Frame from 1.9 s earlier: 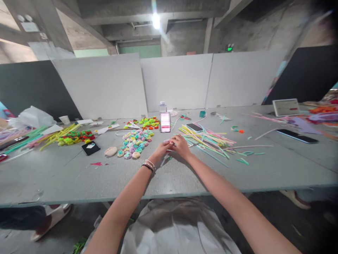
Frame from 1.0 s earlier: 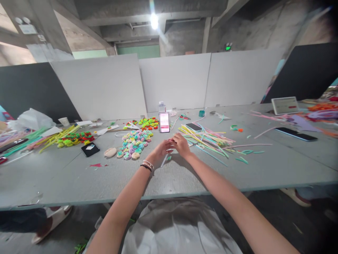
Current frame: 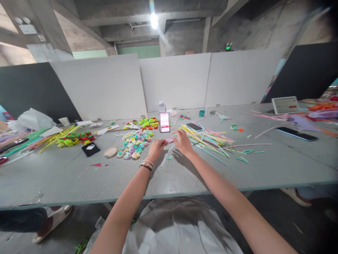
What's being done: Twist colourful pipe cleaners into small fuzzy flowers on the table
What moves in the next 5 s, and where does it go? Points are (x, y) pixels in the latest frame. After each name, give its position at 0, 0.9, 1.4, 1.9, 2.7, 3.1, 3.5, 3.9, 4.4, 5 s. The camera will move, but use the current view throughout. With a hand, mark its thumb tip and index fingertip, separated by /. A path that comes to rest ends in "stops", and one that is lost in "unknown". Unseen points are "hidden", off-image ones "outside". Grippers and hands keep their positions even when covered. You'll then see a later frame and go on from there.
long scissors with white loop handles: (176, 142) (176, 143) (176, 142) (188, 143) (184, 145) (183, 145) (183, 146) (183, 146) (187, 148) (187, 148)
left hand: (168, 143)/(168, 143) (160, 143)/(164, 142) (161, 146)/(164, 141) (172, 151)/(172, 149) (167, 149)/(170, 143) (171, 148)/(170, 144) (171, 149)/(171, 146) (171, 149)/(171, 147) (165, 146)/(165, 145) (166, 148)/(166, 144)
right hand: (173, 137)/(171, 134) (174, 140)/(171, 135) (175, 140)/(172, 136) (189, 141)/(187, 138) (187, 142)/(185, 139) (185, 144)/(184, 143) (184, 145)/(184, 143) (184, 145)/(183, 144) (190, 140)/(190, 138) (190, 139)/(187, 137)

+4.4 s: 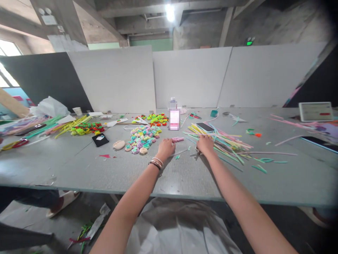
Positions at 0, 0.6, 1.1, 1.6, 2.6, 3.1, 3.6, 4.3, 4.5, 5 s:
mint green pipe cleaner: hidden (195, 135) (188, 134) (188, 143) (186, 144) (189, 140) stops
left hand: (174, 145)/(174, 143) (175, 146)/(175, 142) (174, 145)/(175, 144) (173, 142)/(172, 142) (179, 147)/(179, 146) (170, 142)/(168, 138) (175, 148)/(174, 140) stops
right hand: (201, 141)/(201, 138) (201, 140)/(198, 137) (194, 137)/(194, 137) (192, 143)/(188, 144) (186, 146)/(181, 146) (197, 140)/(191, 137) (195, 139)/(189, 137) stops

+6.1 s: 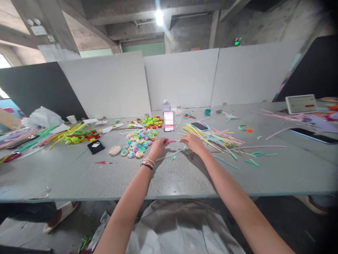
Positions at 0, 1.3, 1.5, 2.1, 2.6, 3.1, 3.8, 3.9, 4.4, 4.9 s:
pink fuzzy pipe cleaner piece: (171, 142) (174, 138) (174, 138) (173, 140) (177, 139) (182, 137) (180, 139) (180, 139) (178, 138) (177, 140)
mint green pipe cleaner: (180, 142) (183, 136) (183, 135) (181, 139) (184, 138) (172, 139) (171, 142) stops
right hand: (182, 140)/(180, 140) (189, 134)/(186, 134) (189, 134)/(185, 135) (185, 136)/(181, 137) (185, 137)/(182, 138) (191, 136)/(188, 135) (189, 137)/(185, 137) (189, 137)/(185, 137) stops

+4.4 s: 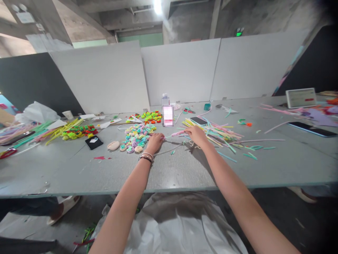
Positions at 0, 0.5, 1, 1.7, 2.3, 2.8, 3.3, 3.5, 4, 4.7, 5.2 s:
pink fuzzy pipe cleaner piece: (177, 133) (176, 135) (170, 132) (171, 129) (173, 130) (172, 129) (169, 130) (170, 131) (166, 132) (165, 135) (170, 142)
mint green pipe cleaner: (168, 137) (170, 138) (179, 132) (178, 130) (166, 128) (165, 128) (176, 131) (176, 132) (173, 136) (175, 136) (176, 137)
left hand: (163, 139)/(164, 138) (167, 139)/(169, 138) (159, 126)/(156, 122) (164, 127)/(162, 127) (155, 124)/(154, 122) (159, 125)/(156, 121) (162, 125)/(160, 123) (163, 126)/(161, 124) (159, 124)/(163, 124) (167, 128)/(165, 135) (175, 133)/(173, 139)
right hand: (187, 131)/(183, 132) (186, 133)/(183, 134) (183, 132)/(180, 132) (180, 132)/(178, 132) (182, 132)/(179, 133) (182, 131)/(178, 132) (179, 133)/(176, 135) (179, 133)/(176, 135) (174, 137)/(173, 137) (173, 137)/(173, 136) (178, 134)/(175, 133)

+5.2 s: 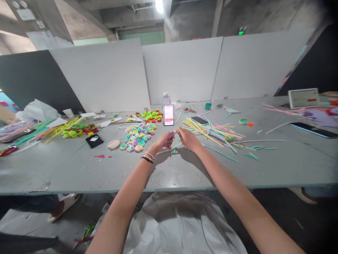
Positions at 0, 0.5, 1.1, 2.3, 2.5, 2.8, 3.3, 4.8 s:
pink fuzzy pipe cleaner piece: (170, 141) (168, 146) (160, 142) (162, 138) (163, 138) (164, 137) (168, 129) (178, 146)
mint green pipe cleaner: (177, 136) (176, 145) (181, 156) (183, 148) (183, 144) (185, 138) (188, 149) (192, 128)
left hand: (176, 132)/(174, 139) (177, 134)/(175, 136) (157, 125)/(156, 132) (160, 130)/(159, 135) unknown
right hand: (178, 133)/(175, 132) (177, 134)/(176, 136) (168, 146)/(168, 144) (166, 145)/(165, 145) (166, 145)/(166, 145) (167, 145)/(168, 144) (170, 142)/(170, 141) (183, 127)/(186, 127)

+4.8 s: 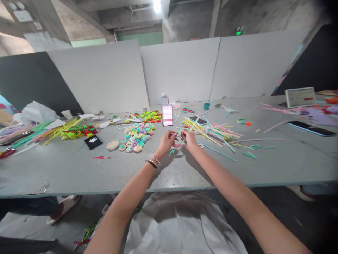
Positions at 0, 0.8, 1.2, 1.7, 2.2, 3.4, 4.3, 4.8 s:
pink fuzzy pipe cleaner piece: (177, 146) (166, 139) (165, 139) (169, 134) (171, 126) (162, 129) (162, 130) (175, 137)
mint green pipe cleaner: (190, 128) (182, 132) (182, 157) (174, 160) (183, 148) (180, 148) (175, 152) (163, 161)
left hand: (177, 134)/(176, 134) (161, 129)/(162, 129) (167, 130)/(167, 131) (165, 128)/(167, 131) (174, 134)/(174, 139) (170, 130)/(172, 131) (170, 130)/(172, 133) (181, 146)/(181, 148)
right hand: (182, 128)/(185, 127) (169, 140)/(168, 138) (175, 131)/(174, 126) (175, 136)/(174, 138) (178, 132)/(175, 134) (168, 137)/(170, 140) (171, 135)/(172, 134) (172, 140)/(170, 135)

